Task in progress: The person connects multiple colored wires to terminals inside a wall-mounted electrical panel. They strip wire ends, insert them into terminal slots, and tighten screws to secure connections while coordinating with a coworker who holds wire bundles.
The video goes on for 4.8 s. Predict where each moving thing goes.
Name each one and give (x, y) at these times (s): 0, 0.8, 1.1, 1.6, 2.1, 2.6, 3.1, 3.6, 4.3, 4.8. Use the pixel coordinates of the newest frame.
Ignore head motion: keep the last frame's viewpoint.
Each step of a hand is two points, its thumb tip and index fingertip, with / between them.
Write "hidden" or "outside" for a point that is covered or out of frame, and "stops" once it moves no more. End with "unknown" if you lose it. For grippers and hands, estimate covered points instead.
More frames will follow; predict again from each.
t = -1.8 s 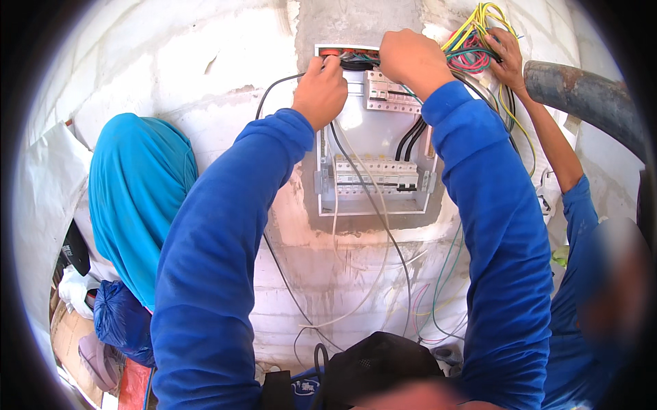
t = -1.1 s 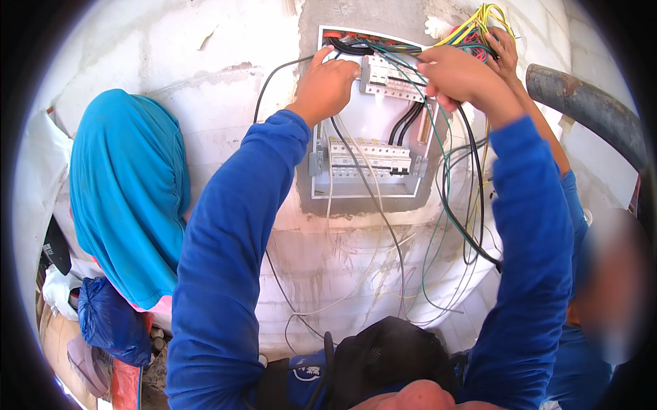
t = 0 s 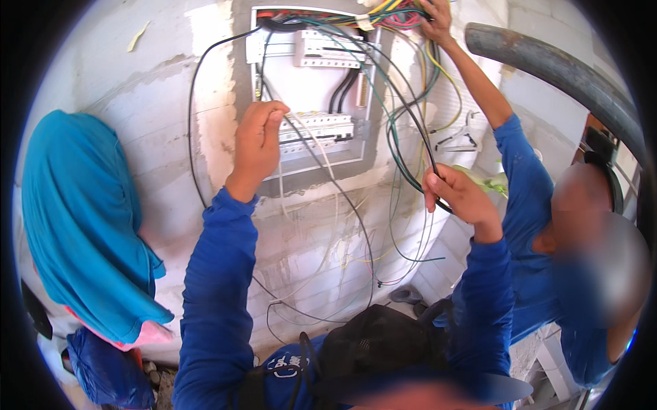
long black wire: (261, 67) (257, 79) (253, 84) (246, 101) (253, 109) (270, 89) (234, 148) (257, 158) (223, 245) (151, 227)
left hand: (276, 112)/(283, 113) (261, 126)/(269, 126) (269, 124)/(276, 125) (261, 169)/(268, 169) (264, 170)/(271, 161) (278, 101)/(282, 102) (252, 153)/(282, 156) (221, 205)/(253, 203) (177, 372)/(214, 348) unknown
right hand: (426, 171)/(416, 168) (475, 148)/(463, 136) (479, 131)/(461, 118) (438, 93)/(420, 83) (403, 57)/(400, 47) (357, 30)/(359, 30) (294, 22)/(294, 22) (355, 50)/(353, 50) (325, 27)/(319, 22) (319, 28)/(318, 27)

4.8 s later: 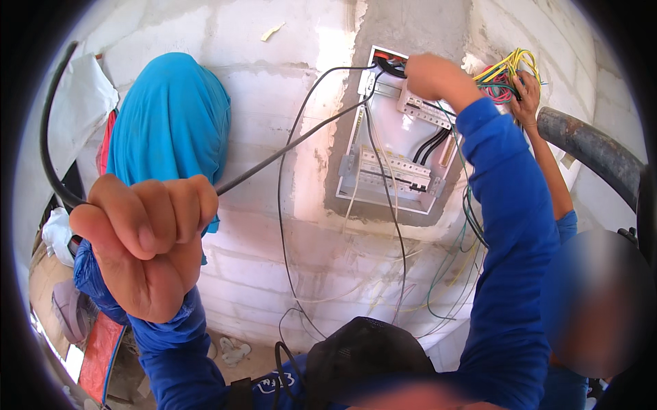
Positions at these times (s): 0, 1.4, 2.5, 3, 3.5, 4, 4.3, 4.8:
long black wire: (241, 177) (407, 144) (344, 105) (315, 130) (314, 160) (312, 161) (290, 194) (233, 167)
left hand: (85, 224)/(145, 253) (360, 177)/(381, 149) (309, 46)/(336, 80) (259, 85)/(285, 114) (260, 125)/(287, 153) (237, 138)/(278, 169) (190, 193)/(244, 217) (50, 271)/(69, 285)
right hand: (424, 83)/(424, 81) (420, 123)/(420, 120) (412, 75)/(410, 74) (475, 100)/(473, 91) (470, 109)/(467, 103) (459, 115)/(461, 114) (439, 72)/(439, 72) (404, 68)/(407, 69)

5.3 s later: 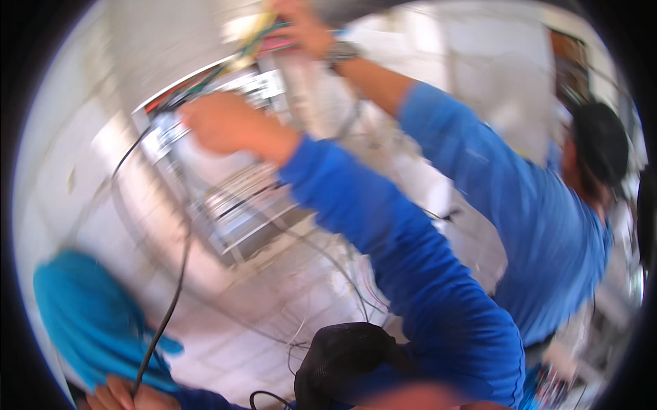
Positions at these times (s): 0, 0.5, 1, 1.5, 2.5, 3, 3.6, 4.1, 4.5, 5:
long black wire: (174, 302) (229, 304) (227, 222) (165, 208) (194, 250) (186, 254) (195, 260) (187, 248) (165, 246) (164, 251)
right hand: (195, 128)/(196, 125) (315, 284)/(308, 272) (415, 359)/(411, 354) outside (445, 402)/(449, 404) (418, 393)/(422, 396) (380, 353)/(366, 334) (181, 69)/(196, 59) (189, 103)/(200, 92) (214, 82)/(219, 78)

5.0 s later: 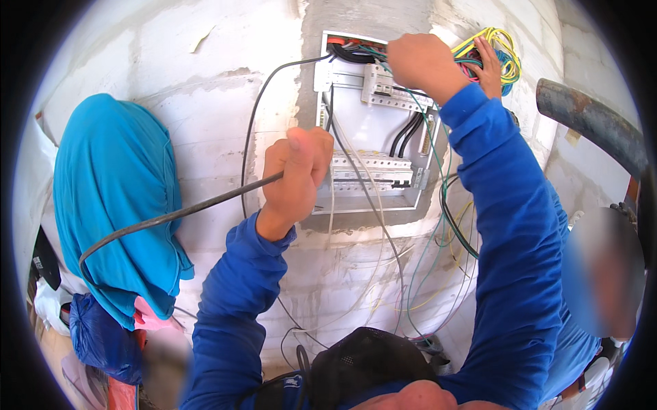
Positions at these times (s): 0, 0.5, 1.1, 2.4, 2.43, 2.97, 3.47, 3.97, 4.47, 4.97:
long black wire: (275, 177) (255, 277) (292, 217) (180, 254) (175, 252) (130, 220) (98, 175) (227, 275) (298, 219) (213, 164)
left hand: (292, 134)/(308, 180) (272, 250)/(314, 262) (176, 300)/(263, 302) unknown
right hand: (404, 64)/(405, 63) (356, 50)/(359, 54) (374, 60)/(379, 62) (355, 59)/(357, 63) (356, 58)/(358, 63) (371, 64)/(371, 70) (355, 54)/(358, 57) (375, 62)/(379, 61) (361, 60)/(379, 63) (355, 55)/(367, 58)

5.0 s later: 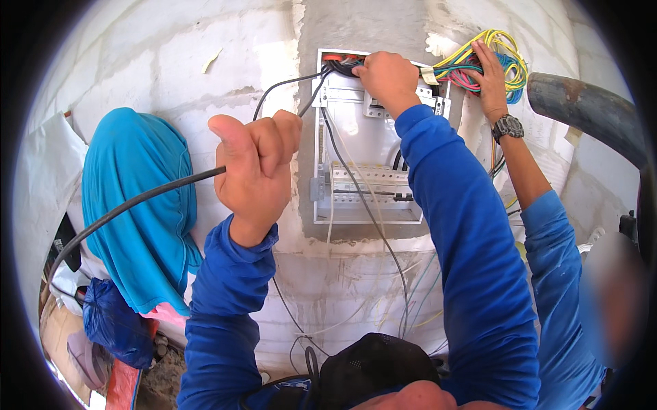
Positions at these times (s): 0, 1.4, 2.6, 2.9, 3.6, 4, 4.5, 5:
long black wire: (216, 172) (201, 181) (177, 197) (206, 235) (276, 250) (277, 290) (275, 309) (291, 300)
left hand: (209, 130)/(262, 172) (173, 136)/(227, 188) (163, 152)/(225, 202) (206, 189)/(271, 229) (271, 191)/(337, 242) (267, 250)/(310, 282) (271, 281)/(300, 297) (288, 274)/(321, 277)
right hand: (356, 70)/(370, 72) (358, 73)/(385, 70) (359, 66)/(350, 29) (353, 64)/(347, 28) (354, 64)/(349, 29) (357, 64)/(354, 30) (361, 57)/(360, 28) (354, 44)/(360, 24)

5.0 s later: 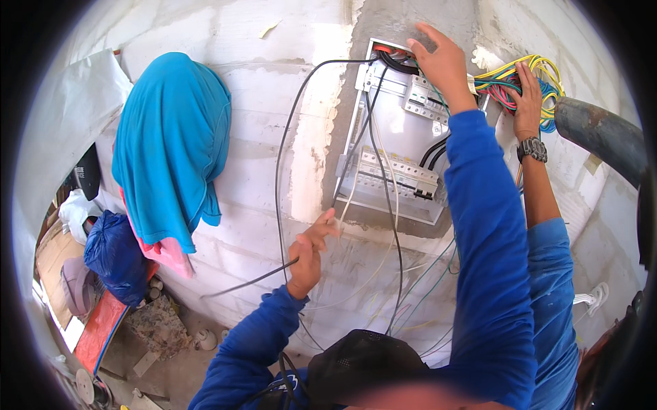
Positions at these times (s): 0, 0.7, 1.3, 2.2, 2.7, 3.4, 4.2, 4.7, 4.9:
long black wire: (293, 262) (390, 216) (373, 264) (369, 273) (364, 263) (359, 257) (347, 252) stops
left hand: (297, 236)/(327, 249) (353, 262)/(358, 253) (403, 53)/(419, 7) (402, 54)/(407, 5) (401, 58)/(407, 7) (377, 47)/(409, 12) (391, 49)/(409, 13) unknown
right hand: (406, 41)/(414, 24) (398, 133)/(398, 132) (381, 120)/(379, 113) (378, 107)/(376, 102) (381, 105)/(374, 104) (377, 105)/(367, 103) (383, 173)/(384, 164) outside outside

